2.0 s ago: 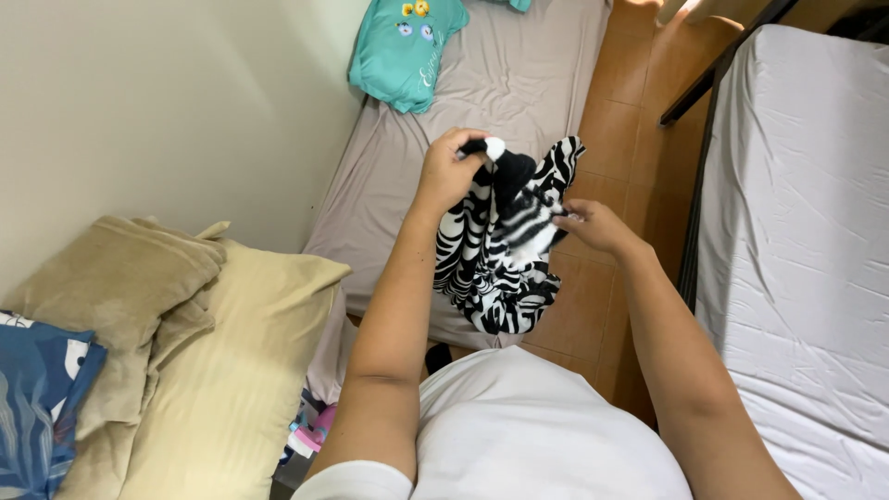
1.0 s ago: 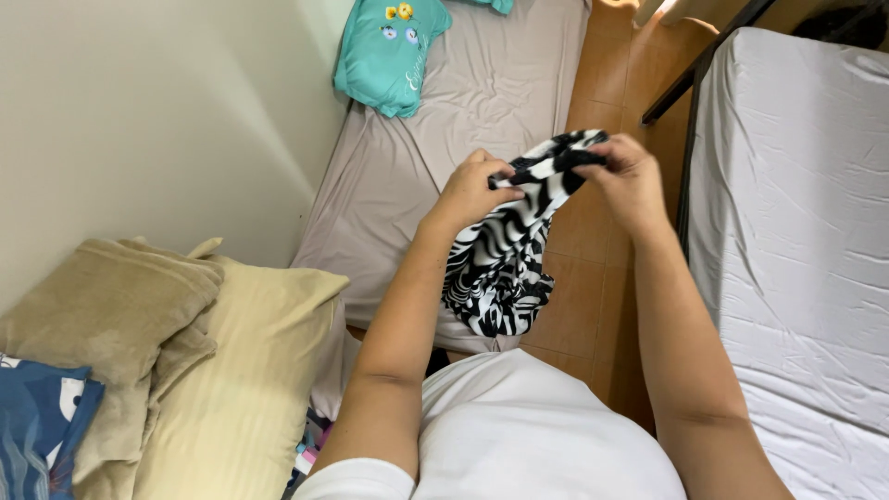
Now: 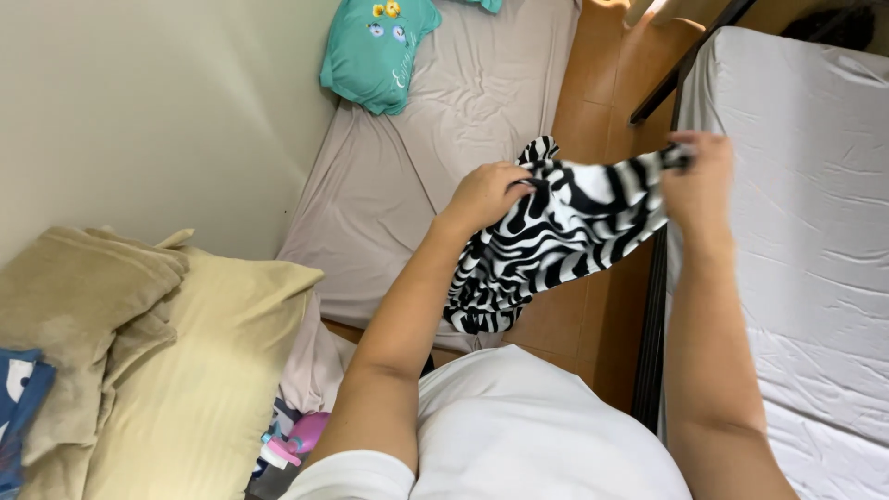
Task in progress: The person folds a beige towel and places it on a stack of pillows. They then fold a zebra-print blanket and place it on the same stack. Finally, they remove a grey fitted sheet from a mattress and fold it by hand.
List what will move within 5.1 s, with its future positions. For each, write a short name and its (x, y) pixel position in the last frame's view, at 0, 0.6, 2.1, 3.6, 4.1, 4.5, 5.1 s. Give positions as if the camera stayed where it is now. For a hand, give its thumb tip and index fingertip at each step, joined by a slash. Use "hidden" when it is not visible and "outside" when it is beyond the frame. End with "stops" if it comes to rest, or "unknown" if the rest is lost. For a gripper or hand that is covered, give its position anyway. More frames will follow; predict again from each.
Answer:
zebra-print blanket: (542, 233) (522, 248) (538, 245) (563, 226) (527, 257) (566, 231) (547, 252)
left hand: (530, 188)/(529, 183) (522, 232)/(531, 205) (497, 220)/(501, 219) (531, 211)/(525, 209) (583, 184)/(578, 178) (547, 202)/(548, 191) (605, 184)/(586, 181)
right hand: (680, 169)/(675, 141) (603, 174)/(606, 157) (636, 204)/(629, 194) (695, 114)/(689, 114) (561, 207)/(565, 170) (691, 149)/(699, 160) (591, 200)/(604, 187)

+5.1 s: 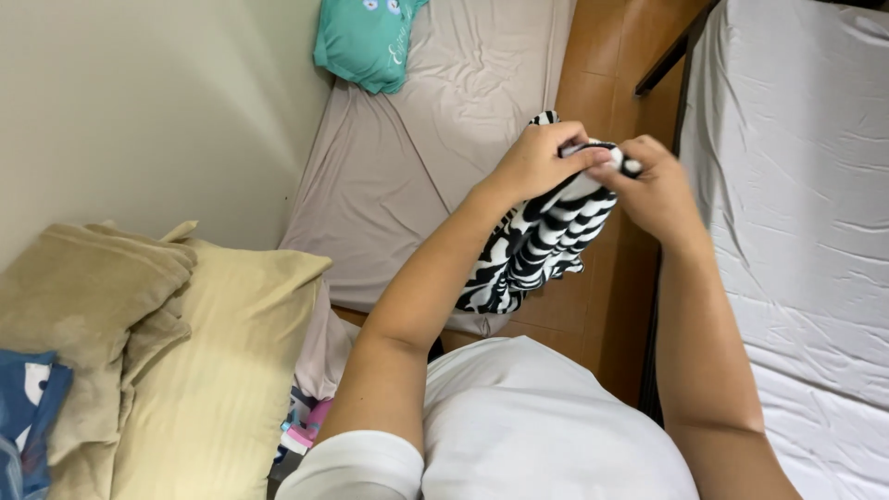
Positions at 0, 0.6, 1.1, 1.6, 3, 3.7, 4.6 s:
zebra-print blanket: (545, 233) (620, 185) (574, 212) (574, 214) (530, 258) (536, 256) (492, 204)
left hand: (601, 160)/(582, 157) (543, 161)/(539, 147) (587, 179)/(590, 155) (553, 145)/(567, 132) (575, 226)/(586, 220) (472, 204)/(471, 206) (545, 70)/(520, 60)
right hand: (588, 178)/(600, 163) (780, 132)/(814, 109) (651, 143)/(658, 133) (674, 153)/(713, 101) (576, 157)/(559, 185) (601, 246)/(589, 245) (514, 281)/(520, 278)

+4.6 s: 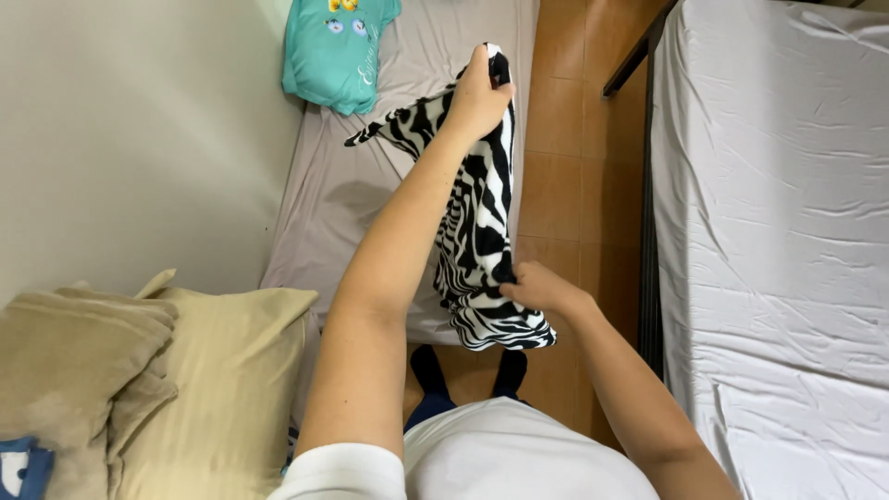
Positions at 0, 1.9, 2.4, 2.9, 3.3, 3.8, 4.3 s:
zebra-print blanket: (475, 215) (551, 236) (536, 183) (500, 204) (505, 246) (513, 231) (511, 241)
left hand: (518, 81)/(492, 71) (510, 211)/(540, 147) unknown
right hand: (503, 291)/(510, 287) (620, 147)/(614, 154) (650, 184)/(652, 169) (575, 232)/(576, 216) (595, 185)/(589, 161) (600, 141)/(601, 140) (564, 173)/(561, 140)

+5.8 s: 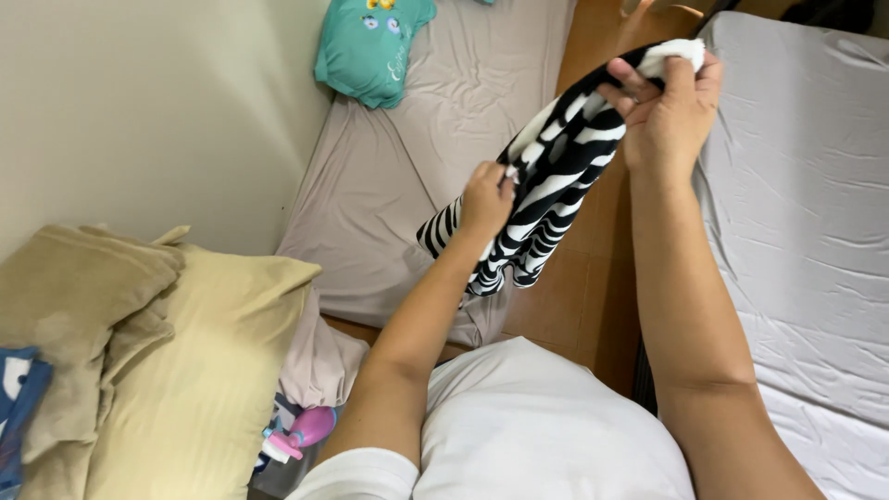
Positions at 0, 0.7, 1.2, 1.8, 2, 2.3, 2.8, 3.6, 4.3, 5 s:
zebra-print blanket: (553, 178) (531, 207) (502, 210) (522, 191) (521, 194) (531, 189) (546, 195) (472, 211) (531, 186) (548, 196)
left hand: (509, 177)/(505, 168) (547, 130)/(548, 121) (491, 179)/(480, 165) (493, 195)/(489, 187) (466, 171)/(464, 166) (488, 171)/(495, 166) (479, 165)/(475, 162) (488, 149)/(486, 128) (496, 189)/(492, 178) (441, 153)/(446, 146)
right hand: (677, 59)/(684, 48) (553, 153)/(574, 85) (523, 137)/(525, 128) (567, 114)/(570, 108) (598, 120)/(601, 113) (599, 119)/(604, 114) (636, 128)/(643, 123) (518, 135)/(521, 124) (604, 105)/(600, 101) (652, 146)/(654, 137)

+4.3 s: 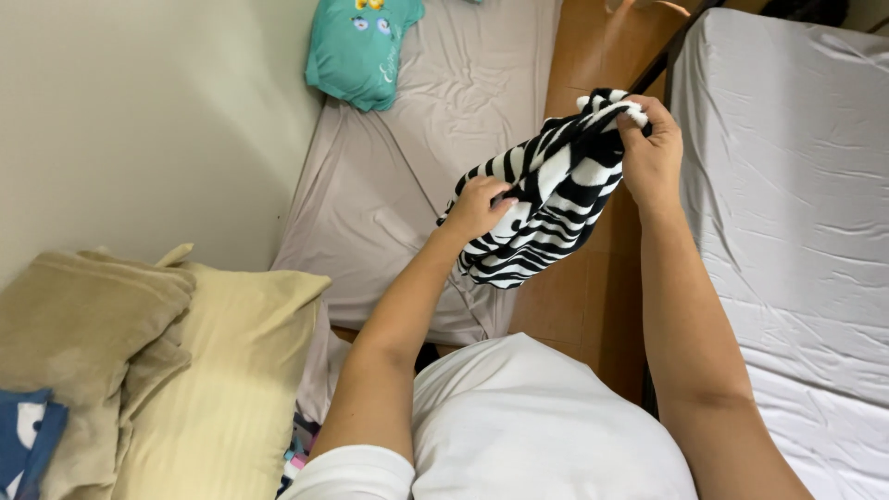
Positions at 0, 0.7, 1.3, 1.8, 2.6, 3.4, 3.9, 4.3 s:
zebra-print blanket: (549, 194) (565, 203) (504, 207) (503, 231) (520, 223) (504, 235) (538, 214) (604, 207)
left hand: (512, 198)/(507, 187) (453, 162)/(457, 155) (560, 142)/(550, 159) (534, 194)/(534, 180) (515, 179)/(516, 168) (504, 156)/(502, 128) (509, 190)/(531, 136) (498, 226)/(494, 220)
right hand: (624, 113)/(620, 108) (673, 151)/(675, 141) (548, 219)/(545, 184) (545, 196)/(550, 176) (625, 232)/(616, 215) (560, 164)/(592, 101) (630, 149)/(634, 135) (753, 178)/(766, 166)

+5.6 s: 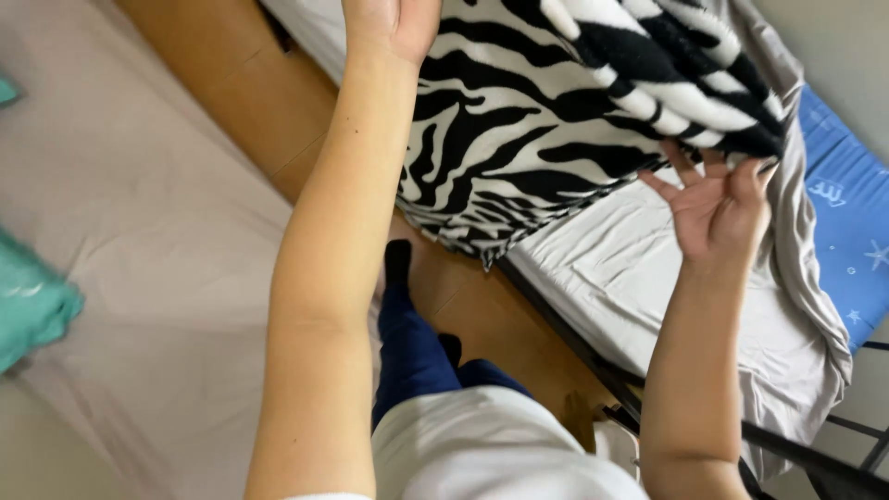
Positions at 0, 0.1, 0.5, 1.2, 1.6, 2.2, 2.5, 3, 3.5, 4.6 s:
zebra-print blanket: (556, 111) (571, 92) (612, 44) outside (638, 82) (639, 121) (656, 141) (639, 162) (651, 128) (654, 86)
right hand: (755, 156)/(740, 130) (750, 148)/(738, 129) (789, 90)/(807, 70) outside (780, 27)/(796, 20) (621, 176)/(632, 164) (662, 234)/(704, 248) (635, 242)/(656, 252) (695, 209)/(694, 215) (634, 180)/(640, 149)

